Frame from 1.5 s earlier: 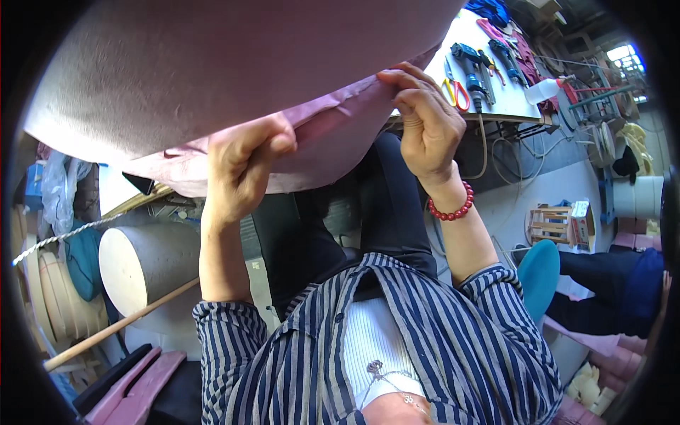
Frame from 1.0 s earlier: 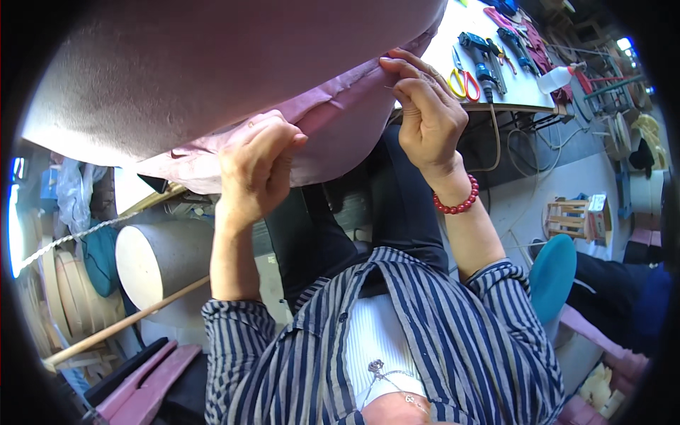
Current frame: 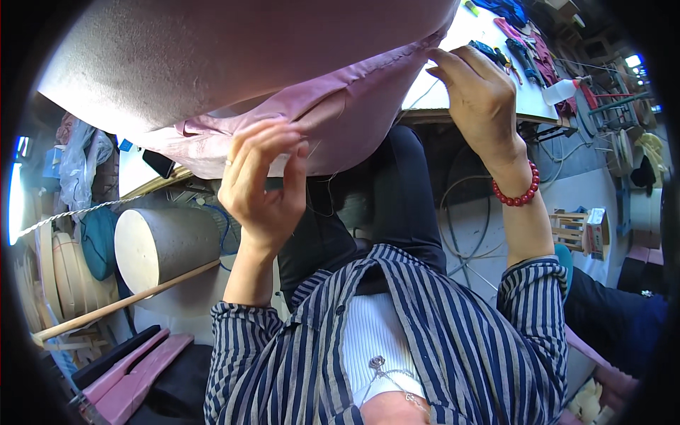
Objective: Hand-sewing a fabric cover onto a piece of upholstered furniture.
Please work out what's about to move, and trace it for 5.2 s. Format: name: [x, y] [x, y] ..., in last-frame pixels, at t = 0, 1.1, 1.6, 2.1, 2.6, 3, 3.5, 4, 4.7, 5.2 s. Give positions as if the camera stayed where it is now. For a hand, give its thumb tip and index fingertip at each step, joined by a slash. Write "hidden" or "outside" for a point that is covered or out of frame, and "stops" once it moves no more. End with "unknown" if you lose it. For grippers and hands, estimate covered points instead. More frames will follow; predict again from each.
pink fabric cover: [313, 115] [317, 109] [312, 112] [295, 117] [289, 121] [307, 115] [310, 118] [317, 109] [312, 111] [309, 110]
sewing needle with thread: [429, 64] [404, 61] [404, 61] hidden hidden hidden hidden hidden hidden hidden
left hand: [297, 142]/[296, 134] [295, 107]/[295, 100] [288, 107]/[285, 104] [274, 118]/[270, 102] [262, 110]/[257, 107] [286, 115]/[287, 103] [282, 118]/[286, 106] [297, 117]/[290, 111] [289, 109]/[290, 101] [291, 103]/[283, 93]
right hand: [443, 70]/[431, 61] [338, 139]/[358, 130] [422, 128]/[427, 123] [335, 105]/[328, 88] [331, 69]/[323, 61] [329, 70]/[315, 69] [337, 76]/[331, 73] [333, 80]/[331, 76] [332, 82]/[330, 76] [320, 78]/[326, 69]

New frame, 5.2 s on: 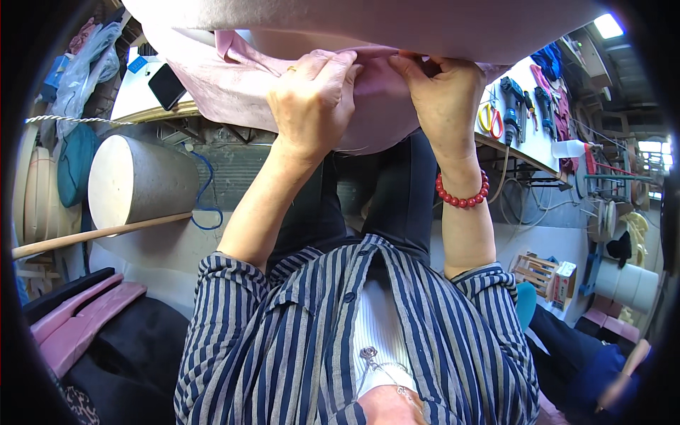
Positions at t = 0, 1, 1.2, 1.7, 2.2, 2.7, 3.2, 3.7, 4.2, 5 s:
pink fabric cover: [367, 83] [367, 82] [367, 81] [367, 86] [376, 83] [371, 83] [375, 82] [388, 82] stops
left hand: [353, 68]/[351, 55] [349, 60]/[343, 41] [347, 58]/[343, 36] [343, 63]/[345, 59] [340, 63]/[347, 60] [340, 63]/[347, 60] [338, 62]/[346, 55] [372, 63]/[374, 48] [366, 59]/[375, 49] [369, 71]/[377, 65]
right hand: [393, 57]/[401, 52] [416, 69]/[412, 55] [409, 62]/[402, 45] [430, 79]/[428, 61] [428, 66]/[426, 47] [430, 74]/[423, 59] [424, 61]/[421, 49] [424, 64]/[422, 49] [422, 65]/[420, 51] [403, 64]/[409, 45]

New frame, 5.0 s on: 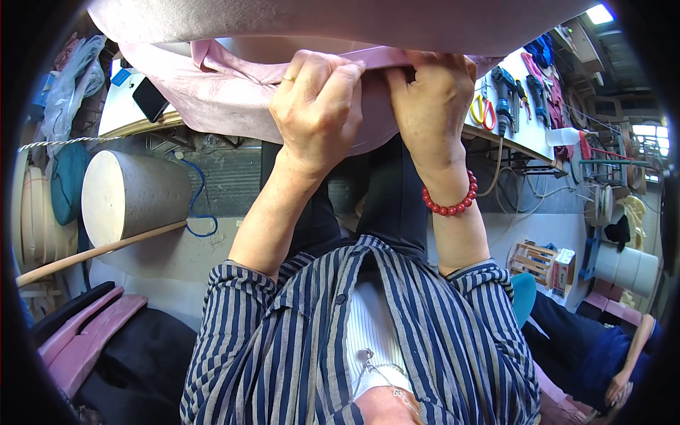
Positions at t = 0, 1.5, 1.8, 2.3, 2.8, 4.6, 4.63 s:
pink fabric cover: [372, 83] [358, 85] [361, 85] [362, 85] [365, 88] [339, 91] [339, 91]
left hand: [350, 72]/[357, 65] [330, 77]/[343, 59] [336, 75]/[345, 62] [336, 78]/[345, 63] [335, 79]/[344, 66] [312, 91]/[318, 69] [311, 89]/[317, 68]
right hand: [386, 61]/[391, 40] [401, 72]/[389, 52] [399, 63]/[393, 54] [400, 64]/[397, 56] [412, 72]/[412, 50] [401, 69]/[383, 60] [397, 68]/[381, 58]

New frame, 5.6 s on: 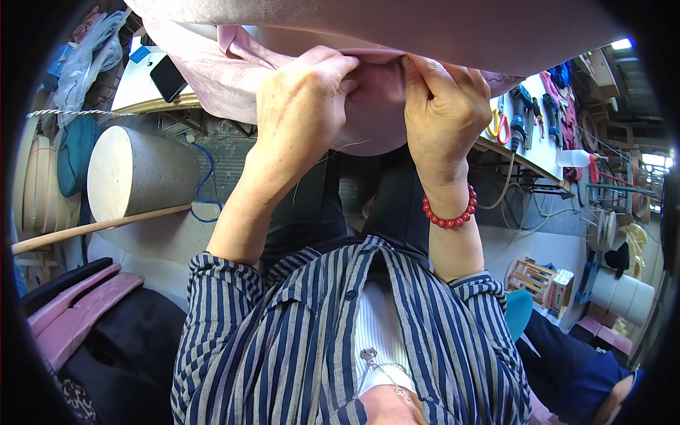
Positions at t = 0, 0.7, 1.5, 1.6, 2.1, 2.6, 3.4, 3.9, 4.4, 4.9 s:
pink fabric cover: [372, 83] [373, 84] [377, 83] [378, 81] [376, 87] [376, 88] [372, 90] [372, 92] [394, 90] [401, 91]
left hand: [350, 79]/[353, 64] [351, 66]/[360, 61] [353, 65]/[352, 45] [355, 65]/[355, 49] [348, 72]/[348, 70] [351, 71]/[351, 69] [347, 75]/[349, 71] [343, 84]/[353, 73] [372, 100]/[389, 62] [375, 103]/[397, 65]
right hand: [411, 58]/[413, 47] [411, 56]/[414, 45] [422, 65]/[417, 48] [429, 62]/[419, 46] [434, 66]/[427, 47] [400, 66]/[413, 50] [423, 80]/[409, 67] [428, 84]/[409, 69] [432, 82]/[414, 65] [430, 88]/[425, 67]

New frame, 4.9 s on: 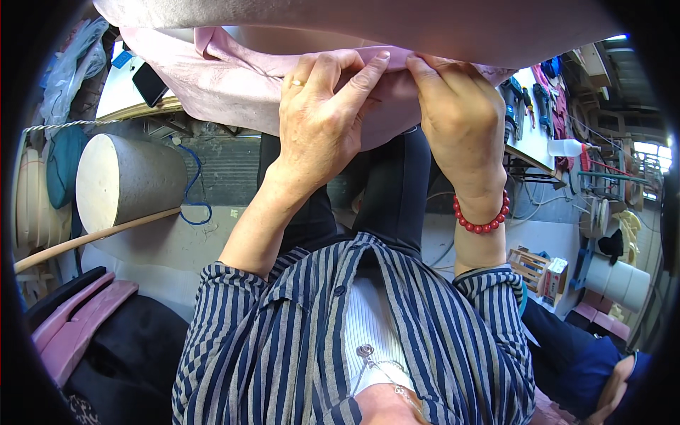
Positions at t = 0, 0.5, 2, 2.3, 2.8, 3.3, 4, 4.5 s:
pink fabric cover: [388, 85] [391, 87] [394, 84] [387, 68] [409, 80] [399, 85] [367, 77] [366, 78]
left hand: [360, 98]/[383, 58] [358, 95]/[398, 60] [358, 96]/[409, 59] [363, 98]/[412, 64] [355, 96]/[421, 64] [331, 93]/[423, 57] [351, 102]/[392, 38] [355, 62]/[368, 49]
right hand: [419, 81]/[412, 60] [421, 75]/[418, 57] [402, 106]/[420, 78] [394, 117]/[401, 68] [385, 118]/[394, 66] [333, 118]/[336, 94] [367, 131]/[379, 83] [383, 107]/[383, 70]

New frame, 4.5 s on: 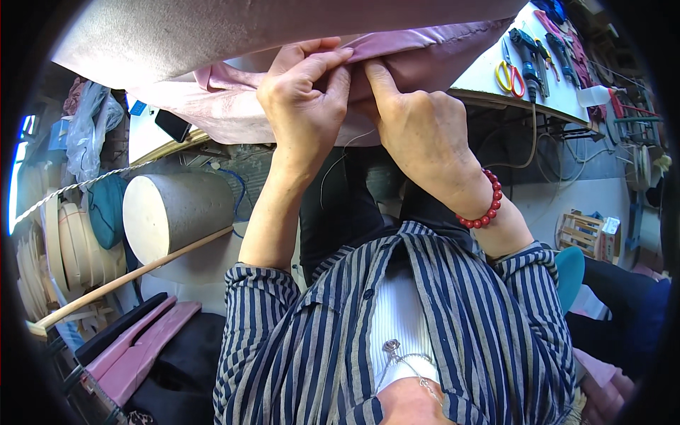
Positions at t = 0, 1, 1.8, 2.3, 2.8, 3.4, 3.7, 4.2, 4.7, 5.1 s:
pink fabric cover: [358, 74] [374, 83] [369, 81] [370, 81] [376, 79] [386, 75] [369, 81] stops
left hand: [341, 63]/[348, 47] [347, 78]/[360, 63] [345, 82]/[353, 60] [346, 73]/[349, 65] [352, 86]/[355, 73] [376, 100]/[366, 58] [340, 93]/[342, 53] [336, 78]/[335, 57] stops
right hand: [385, 98]/[373, 62] [411, 61]/[402, 43] [403, 63]/[398, 42] [403, 54]/[400, 43] [403, 62]/[400, 50] [419, 60]/[393, 43] [410, 58]/[388, 37] [403, 54]/[395, 40] stops

